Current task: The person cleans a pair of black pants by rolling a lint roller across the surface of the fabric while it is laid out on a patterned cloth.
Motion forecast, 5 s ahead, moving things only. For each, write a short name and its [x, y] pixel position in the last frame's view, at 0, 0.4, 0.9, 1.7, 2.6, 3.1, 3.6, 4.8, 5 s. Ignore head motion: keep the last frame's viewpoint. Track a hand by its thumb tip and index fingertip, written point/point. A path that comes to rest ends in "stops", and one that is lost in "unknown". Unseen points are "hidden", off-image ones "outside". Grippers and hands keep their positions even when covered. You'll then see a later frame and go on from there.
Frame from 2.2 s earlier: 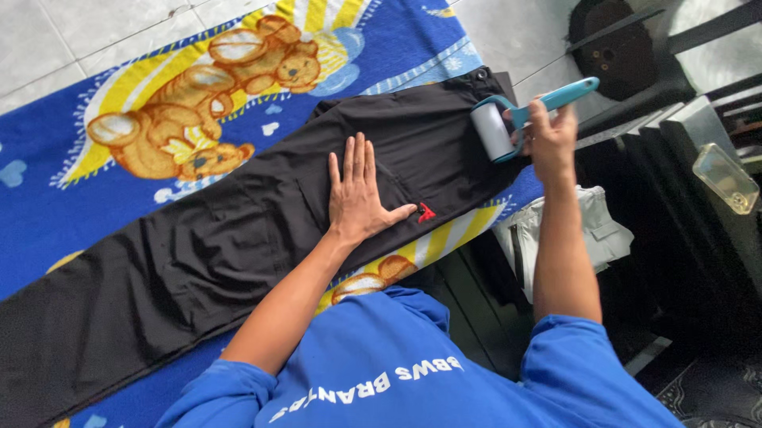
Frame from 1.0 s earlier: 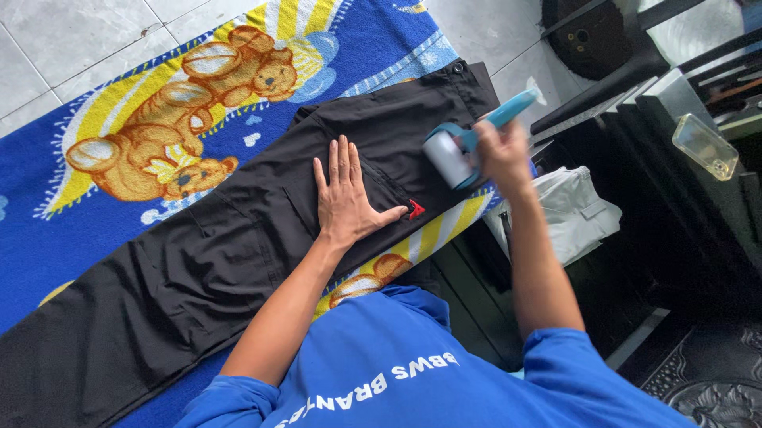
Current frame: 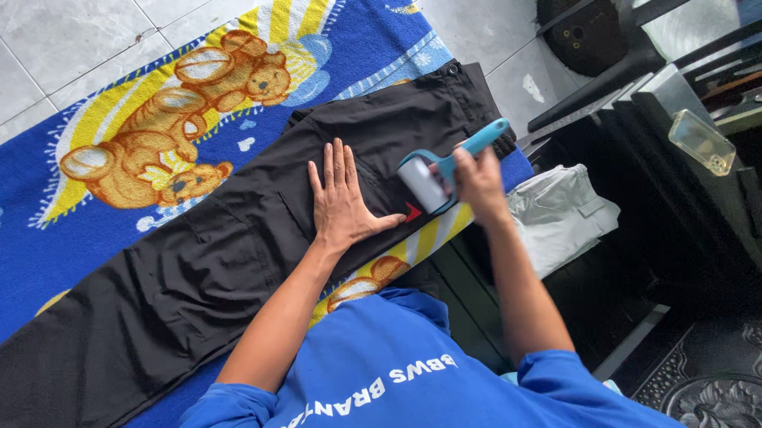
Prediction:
teal lint roller: [446, 168] [489, 140] [454, 161] [511, 120] [519, 111] [427, 174] [524, 118] [488, 140] [438, 172]
right hand: [458, 152]/[461, 148] [487, 133]/[507, 117] [452, 156]/[467, 142] [508, 112]/[529, 99] [517, 101]/[538, 89] [426, 168]/[438, 152] [522, 107]/[540, 98] [484, 131]/[504, 117] [433, 167]/[449, 150]

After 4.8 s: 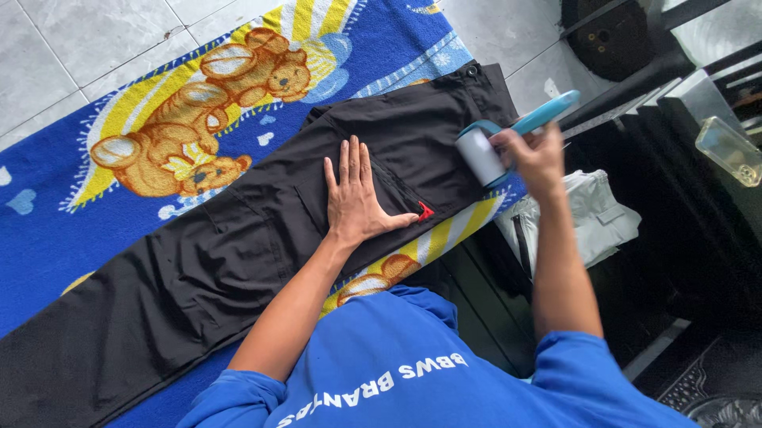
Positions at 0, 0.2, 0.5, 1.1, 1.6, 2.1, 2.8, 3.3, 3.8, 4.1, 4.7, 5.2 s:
teal lint roller: [505, 140] [453, 170] [469, 160] [443, 96] [235, 109] stops
black pants: [255, 243] [255, 243] [255, 243] [255, 243] [255, 243] [255, 243] [260, 255] [267, 260] [262, 265] [260, 265] [265, 255] [264, 249]
left hand: [416, 219]/[358, 142] [416, 221]/[359, 142] [416, 221]/[359, 141] [339, 227]/[316, 193] [259, 256]/[227, 233] [238, 210]/[217, 189] [234, 204]/[232, 201] [259, 225]/[243, 206] [237, 212]/[232, 207] [243, 259]/[239, 251] [237, 191]/[227, 197] [284, 189]/[264, 172]
right hand: [502, 131]/[523, 119] [448, 166]/[465, 150] [468, 153]/[484, 138] [454, 77]/[461, 77] [234, 85]/[246, 94] [434, 96]/[422, 77] [474, 102]/[470, 69] [462, 108]/[455, 81] [469, 97]/[467, 95] [507, 115]/[499, 117] [473, 92]/[472, 93] [394, 131]/[397, 109]

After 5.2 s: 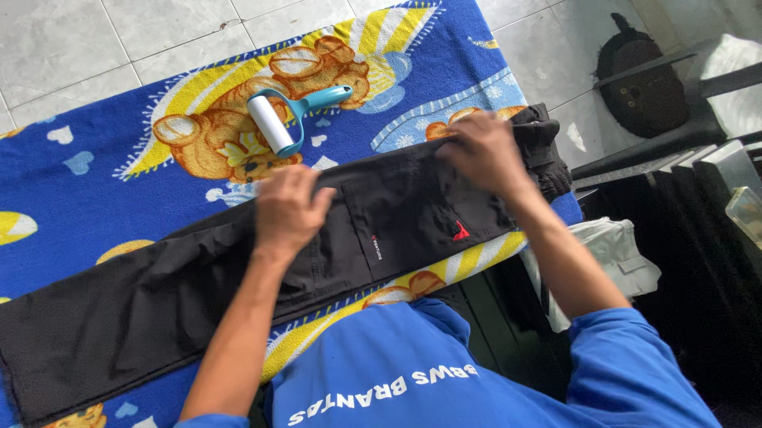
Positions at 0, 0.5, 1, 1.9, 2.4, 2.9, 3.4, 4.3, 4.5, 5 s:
black pants: [298, 247] [298, 252] [298, 253] [301, 253] [299, 251] [300, 255] [284, 261] [272, 266] [270, 266] [285, 257]
left hand: [332, 193]/[316, 174] [388, 193]/[383, 182] [396, 201]/[390, 193] [338, 205]/[318, 192] [257, 213]/[242, 218] [240, 220]/[220, 217] [144, 263]/[113, 263] [1, 381]/outside [7, 330]/outside [9, 310]/outside
right hand: [444, 154]/[450, 134] [414, 189]/[416, 172] [425, 205]/[420, 187] [401, 167]/[421, 157] [486, 123]/[506, 135] [360, 219]/[353, 187] [294, 288]/[282, 225] [229, 370]/[192, 357] [199, 336]/[164, 309] [203, 354]/[161, 309]

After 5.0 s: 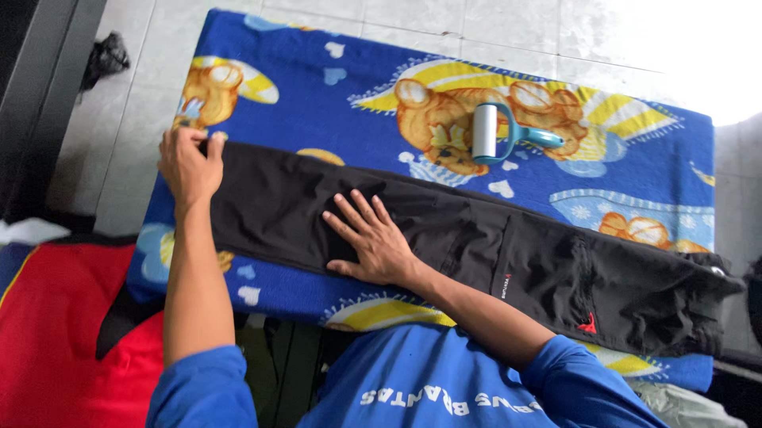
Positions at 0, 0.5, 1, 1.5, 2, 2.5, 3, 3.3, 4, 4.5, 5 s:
teal lint roller: [511, 133] [511, 133] [511, 133] [494, 125] [314, 191] [281, 185] [380, 200] [325, 179] [426, 202] [271, 175] [342, 186]
left hand: [218, 143]/[200, 141] [211, 146]/[193, 140] [252, 219]/[224, 201] [232, 235]/[196, 205] [234, 233]/[194, 202] [233, 235]/[193, 204] [278, 196]/[267, 162] [238, 181]/[225, 150] [223, 178]/[211, 151] [197, 208]/[174, 179] [199, 206]/[186, 175]
right hand: [330, 268]/[327, 213] [329, 268]/[325, 211] [542, 157]/[551, 105] [503, 146]/[514, 129] [332, 210]/[327, 182] [297, 205]/[292, 175] [393, 223]/[390, 194] [338, 196]/[336, 168] [442, 222]/[434, 192] [287, 190]/[281, 163] [358, 203]/[350, 176]

